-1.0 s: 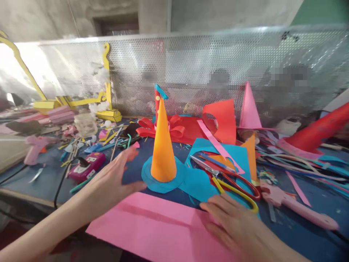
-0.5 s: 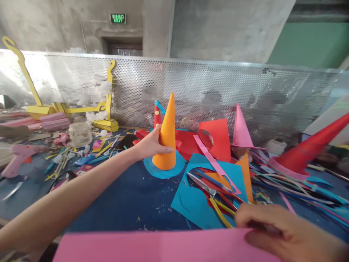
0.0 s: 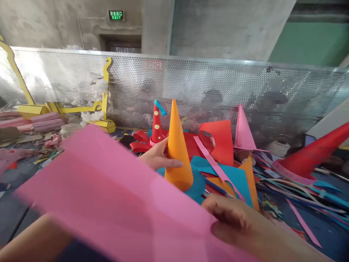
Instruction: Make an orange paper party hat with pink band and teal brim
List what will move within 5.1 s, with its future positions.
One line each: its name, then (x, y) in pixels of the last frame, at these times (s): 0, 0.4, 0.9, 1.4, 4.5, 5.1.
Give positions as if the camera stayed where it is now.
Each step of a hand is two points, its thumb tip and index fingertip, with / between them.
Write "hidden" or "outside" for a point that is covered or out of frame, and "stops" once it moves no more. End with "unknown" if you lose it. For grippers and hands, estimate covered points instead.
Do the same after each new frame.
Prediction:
orange paper cone hat with teal brim: (178, 154) (188, 145) (203, 148) stops
pink paper sheet: (128, 204) (101, 215) (151, 205) (191, 197) (149, 168) (145, 162)
scissors with red and yellow handles: (218, 191) (218, 191) (218, 191) (218, 191) outside outside
left hand: (183, 168)/(184, 149) (195, 147)/(189, 136) (208, 156)/(206, 139) (171, 207)/(180, 189) (165, 174)/(157, 159) (166, 173)/(157, 159)
right hand: (208, 227)/(204, 228) (201, 253)/(196, 253) unknown

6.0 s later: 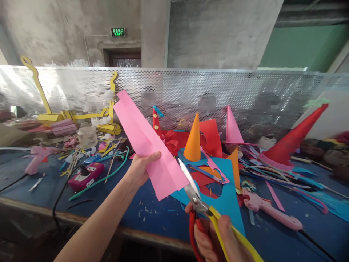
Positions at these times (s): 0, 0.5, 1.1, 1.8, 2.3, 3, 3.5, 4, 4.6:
pink paper sheet: (149, 147) (151, 152) (152, 151) (152, 150) (153, 150) (155, 153) (156, 154) (157, 157) (159, 158)
scissors with red and yellow handles: (202, 209) (201, 215) (200, 215) (199, 210) (201, 209) (204, 208) (205, 212) (204, 203) (204, 201)
left hand: (163, 155)/(159, 145) (161, 153)/(156, 147) (164, 157)/(159, 148) (165, 158)/(162, 150) (167, 160)/(164, 151) (169, 161)/(166, 151) (169, 162)/(166, 152) (169, 167)/(166, 156) (173, 168)/(170, 159)
right hand: (219, 210)/(188, 212) (229, 225)/(182, 217) (223, 226)/(183, 217) (224, 213)/(180, 212) unknown

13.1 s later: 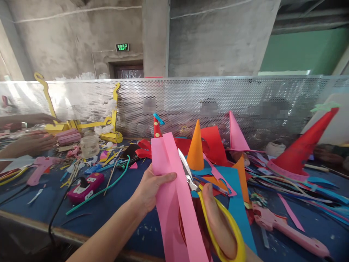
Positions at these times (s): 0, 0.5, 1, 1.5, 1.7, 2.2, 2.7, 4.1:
pink paper sheet: (173, 198) (176, 201) (177, 203) (177, 204) (178, 203) (175, 204) (172, 203) (160, 207)
scissors with red and yellow handles: hidden hidden (202, 183) (204, 181) (204, 180) (205, 178) (200, 174) hidden
left hand: (178, 174)/(170, 161) (182, 179)/(176, 167) (185, 182)/(178, 171) (186, 183)/(179, 173) (186, 185)/(180, 174) (186, 187)/(181, 173) (179, 180)/(168, 164) (168, 154)/(164, 157)

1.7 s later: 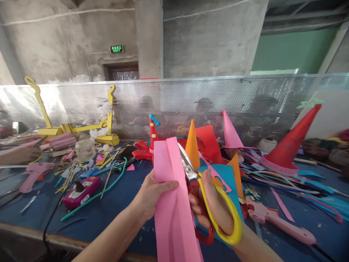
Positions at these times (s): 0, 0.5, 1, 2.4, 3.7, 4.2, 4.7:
pink paper sheet: (173, 202) (171, 203) (169, 202) (156, 207) (180, 220) (160, 218) (162, 213)
scissors with red and yellow handles: (197, 178) (197, 175) (193, 172) hidden hidden (205, 201) (207, 205)
narrow pink paper strip: hidden hidden hidden hidden (195, 207) (183, 214) (188, 214)
left hand: (181, 184)/(175, 173) (181, 186)/(176, 172) (174, 179)/(164, 165) (163, 154)/(160, 157) (156, 154)/(153, 155) (147, 161)/(144, 161) (147, 156)/(144, 157)

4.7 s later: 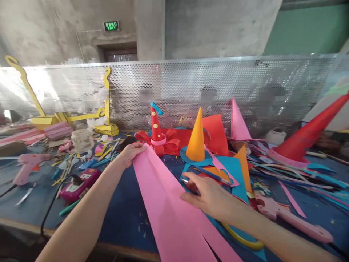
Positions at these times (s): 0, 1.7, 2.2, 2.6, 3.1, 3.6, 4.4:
orange paper cone hat with teal brim: (196, 141) (196, 141) (198, 142) (188, 130) (166, 162) (161, 169) (168, 167)
pink paper sheet: (166, 207) (222, 112) (232, 144) (236, 159) (219, 166) stops
narrow pink paper strip: (194, 209) (307, 195) (291, 181) (283, 174) (252, 162) (197, 176) (181, 154)
left hand: (150, 149)/(146, 149) (149, 136)/(149, 133) (204, 147)/(187, 130) (195, 137)/(187, 126) (172, 170)/(169, 151) (166, 179)/(165, 158) (159, 168)/(165, 153)
right hand: (183, 191)/(183, 185) (252, 155)/(251, 157) unknown

